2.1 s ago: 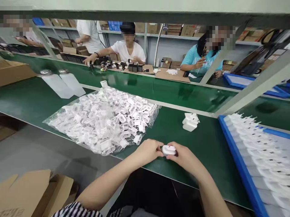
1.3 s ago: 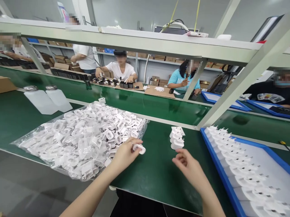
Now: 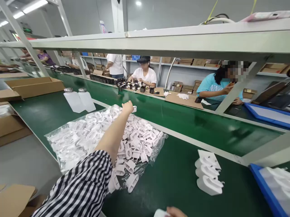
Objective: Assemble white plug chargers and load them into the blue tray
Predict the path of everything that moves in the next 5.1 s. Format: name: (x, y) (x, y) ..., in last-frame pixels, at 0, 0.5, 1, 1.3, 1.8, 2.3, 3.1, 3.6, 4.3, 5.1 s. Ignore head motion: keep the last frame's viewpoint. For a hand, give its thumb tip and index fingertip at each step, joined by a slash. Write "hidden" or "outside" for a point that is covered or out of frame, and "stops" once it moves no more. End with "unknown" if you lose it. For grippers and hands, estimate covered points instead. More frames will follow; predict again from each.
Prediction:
white charger body: (134, 109) (140, 111) (154, 126) outside outside outside outside outside outside outside
white two-pin plug cap: hidden hidden hidden (186, 210) outside outside outside outside outside (182, 214)
left hand: (132, 107)/(130, 104) (139, 112)/(138, 110) (149, 127)/(152, 118) outside outside/(163, 216) outside outside/(161, 213) outside/(164, 214) outside outside/(179, 216)

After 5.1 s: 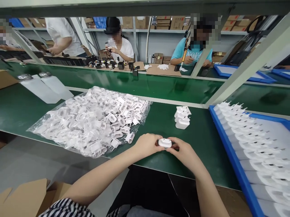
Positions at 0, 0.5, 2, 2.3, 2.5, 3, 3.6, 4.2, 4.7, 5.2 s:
white plug charger: (182, 124) (182, 124) outside outside outside outside outside outside hidden hidden
white plug charger: (182, 118) (182, 118) outside outside outside outside outside outside hidden hidden
white plug charger: (182, 113) (182, 113) outside outside outside outside outside outside hidden hidden
white charger body: (165, 144) (181, 129) outside outside outside outside outside outside hidden hidden
white two-pin plug cap: (165, 142) (182, 126) hidden outside outside outside outside outside hidden hidden
left hand: (164, 147)/(163, 143) (182, 134)/(175, 129) outside outside outside outside outside outside (128, 141)/(128, 136) (129, 139)/(129, 132)
right hand: (168, 147)/(165, 141) (185, 135)/(186, 131) unknown

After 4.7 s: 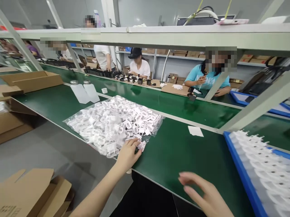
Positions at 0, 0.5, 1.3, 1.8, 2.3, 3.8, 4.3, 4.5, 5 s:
white charger body: (105, 90) (105, 90) (105, 90) (105, 90) (105, 90) hidden (151, 94) (164, 105) (170, 158)
white two-pin plug cap: hidden hidden hidden hidden hidden (167, 118) (168, 117) (172, 117) (173, 155)
left hand: (140, 147)/(141, 143) (141, 146)/(141, 139) (129, 126)/(126, 121) (144, 117)/(137, 118) (143, 119)/(140, 116) unknown
right hand: (184, 186)/(179, 177) (134, 122)/(135, 113) (148, 123)/(145, 123) (150, 121)/(148, 123) (149, 125)/(148, 119) (168, 118)/(167, 116) (168, 118)/(166, 116) (171, 116)/(171, 115) (176, 154)/(173, 149)

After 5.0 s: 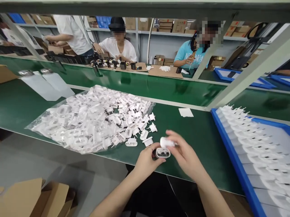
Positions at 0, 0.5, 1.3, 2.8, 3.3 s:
white charger body: (163, 153) (163, 151) (165, 152) (169, 159) (204, 143)
white two-pin plug cap: (166, 143) (165, 151) (166, 149) (168, 145) (214, 141)
left hand: (164, 158)/(163, 145) (165, 157)/(163, 145) (160, 157)/(158, 156) (165, 155)/(164, 153) (146, 150)/(147, 146)
right hand: (169, 142)/(165, 136) (167, 152)/(163, 148) (168, 154)/(164, 150) (168, 158)/(164, 148) (202, 142)/(209, 139)

